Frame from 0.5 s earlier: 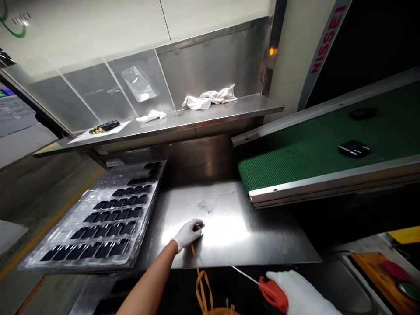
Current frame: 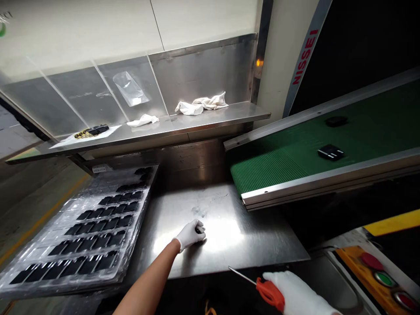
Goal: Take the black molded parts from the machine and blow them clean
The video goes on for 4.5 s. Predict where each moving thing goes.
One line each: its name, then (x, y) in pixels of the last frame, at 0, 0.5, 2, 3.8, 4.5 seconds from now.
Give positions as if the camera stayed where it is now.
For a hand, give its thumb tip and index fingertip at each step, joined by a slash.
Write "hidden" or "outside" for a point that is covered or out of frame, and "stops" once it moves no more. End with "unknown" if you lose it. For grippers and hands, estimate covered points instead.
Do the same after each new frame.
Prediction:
orange air blow gun: hidden (267, 271) (260, 284) (259, 296) (262, 297)
black molded part: (199, 229) (205, 234) hidden hidden (221, 288)
left hand: (204, 235)/(202, 228) (207, 244)/(208, 232) unknown

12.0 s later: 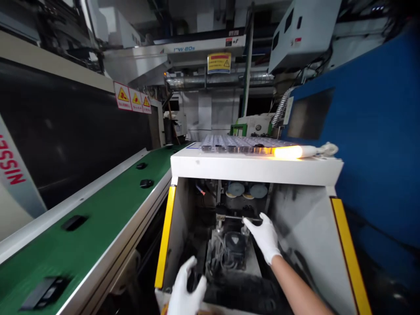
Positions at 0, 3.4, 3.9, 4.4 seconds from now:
black molded part: (248, 213) hidden outside hidden

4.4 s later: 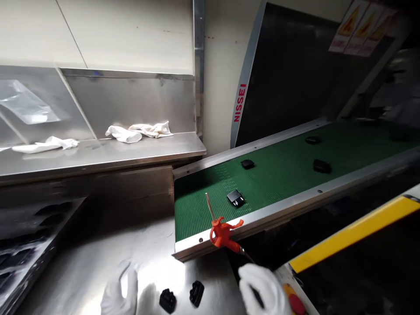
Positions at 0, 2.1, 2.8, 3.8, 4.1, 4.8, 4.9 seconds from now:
black molded part: (247, 164) hidden hidden outside outside stops
black molded part: (236, 199) hidden hidden outside outside outside outside

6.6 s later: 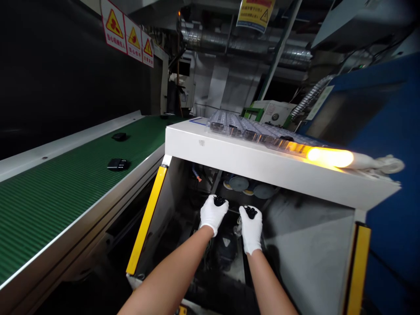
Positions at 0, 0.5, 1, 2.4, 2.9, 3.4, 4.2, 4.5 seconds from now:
black molded part: (250, 212) (257, 219) (248, 213) (254, 220) (254, 216) (249, 219) hidden hidden
left hand: (227, 202)/(221, 202) (221, 204)/(216, 196) (214, 199)/(216, 198) (201, 213)/(202, 211) outside/(146, 312) outside outside unknown
right hand: (243, 208)/(249, 208) (247, 213)/(259, 209) unknown

